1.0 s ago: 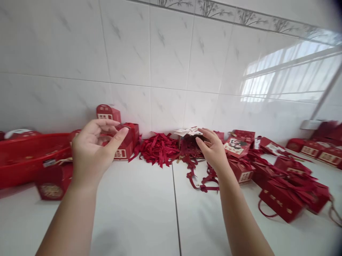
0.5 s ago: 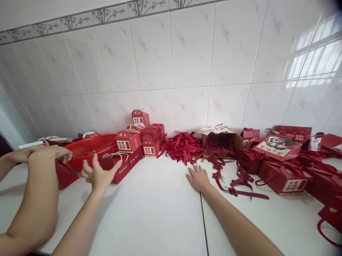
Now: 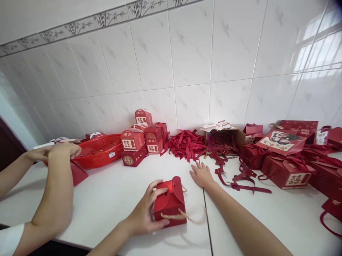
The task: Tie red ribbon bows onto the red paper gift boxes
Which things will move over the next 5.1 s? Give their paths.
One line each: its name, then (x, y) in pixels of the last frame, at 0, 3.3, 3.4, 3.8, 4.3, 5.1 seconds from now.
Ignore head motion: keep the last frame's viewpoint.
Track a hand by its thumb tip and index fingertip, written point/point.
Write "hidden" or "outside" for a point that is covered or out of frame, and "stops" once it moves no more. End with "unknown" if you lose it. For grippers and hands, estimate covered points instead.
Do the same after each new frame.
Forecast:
red gift box with gold rope handle: (170, 203) (184, 195) stops
light red folded-top gift box: hidden hidden hidden (172, 159) (192, 159) (192, 159)
dark red gift box with red cord handle: hidden (185, 156) (185, 155) (189, 160) (211, 158) (209, 156)
right hand: (191, 171)/(192, 166) (193, 162)/(196, 154) (195, 161)/(197, 154) (200, 156)/(197, 154) (225, 156)/(221, 154) (221, 154)/(219, 155)

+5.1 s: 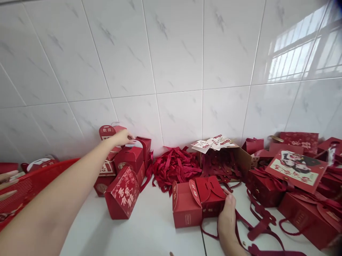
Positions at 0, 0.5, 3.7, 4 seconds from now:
red gift box with round gold emblem: (129, 159) (131, 173) (160, 238) (160, 238)
red arched box with double-happiness label: (108, 165) (108, 165) outside outside
left hand: (136, 144)/(134, 143) (138, 145)/(136, 142) outside outside

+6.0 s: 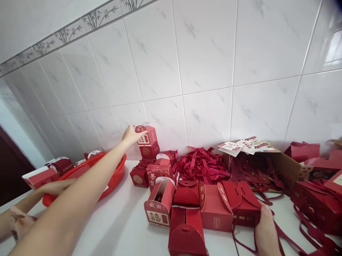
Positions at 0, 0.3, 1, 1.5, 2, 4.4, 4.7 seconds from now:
red floral triangular gift box: (159, 173) (159, 173) (159, 173) (159, 173) (159, 173) (217, 149) hidden
red arched box with double-happiness label: (146, 136) (145, 141) (142, 155) (142, 156) (129, 161) outside outside
right hand: (265, 205)/(253, 199) (265, 204)/(252, 199) (264, 204)/(251, 197) (262, 205)/(252, 198) (262, 207)/(254, 198) (237, 147)/(234, 139) unknown

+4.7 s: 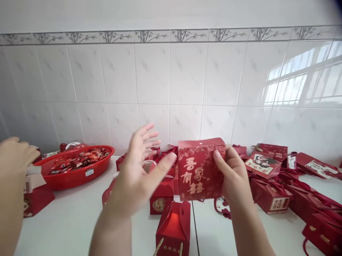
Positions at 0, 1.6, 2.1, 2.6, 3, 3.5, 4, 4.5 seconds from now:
red floral triangular gift box: (201, 169) hidden hidden (193, 172) (194, 174) (196, 176) (195, 178) (193, 178)
dark red strap handle: hidden hidden (216, 182) (205, 171) (202, 182) (201, 186) (198, 189) (195, 196)
right hand: (216, 153)/(214, 153) (211, 176)/(215, 179) (214, 172)/(215, 170) (214, 176)/(207, 180) (211, 176)/(205, 178) (212, 177)/(206, 185) (214, 179)/(204, 186) (210, 179)/(203, 188)

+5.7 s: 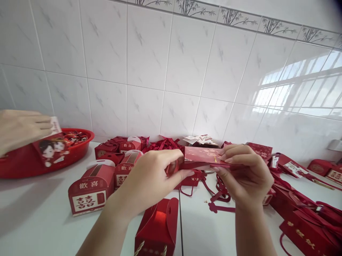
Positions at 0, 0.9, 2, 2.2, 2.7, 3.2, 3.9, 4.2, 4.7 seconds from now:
red floral triangular gift box: (204, 158) (199, 186) (209, 174) (208, 164) (196, 167) (195, 172) (201, 170) (198, 162) (195, 160)
dark red strap handle: (179, 165) (206, 226) (189, 168) (187, 161) (181, 166) (186, 177) (193, 188) (189, 185) (187, 176)
right hand: (215, 165)/(227, 166) (219, 202)/(226, 209) (219, 166)/(231, 166) (222, 162)/(233, 162) (201, 176)/(205, 178) (199, 178)/(205, 177) (211, 181)/(221, 183) (209, 175)/(208, 158) (203, 167)/(205, 169)

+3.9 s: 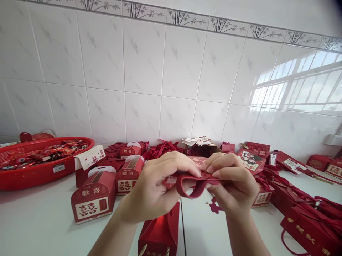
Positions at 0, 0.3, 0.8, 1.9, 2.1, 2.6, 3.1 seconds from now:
red floral triangular gift box: (195, 171) (193, 164) (191, 162) (180, 179) (236, 127) (255, 153) (255, 153)
dark red strap handle: (190, 188) (187, 185) (185, 177) (181, 143) (251, 120) hidden hidden
left hand: (191, 181)/(203, 182) (183, 175)/(199, 180) (181, 171)/(194, 174) unknown
right hand: (206, 181)/(215, 182) (205, 176)/(202, 159) (200, 168)/(201, 170) (203, 158)/(199, 162) (237, 140)/(252, 136) (204, 150)/(202, 146) (205, 173)/(207, 175)

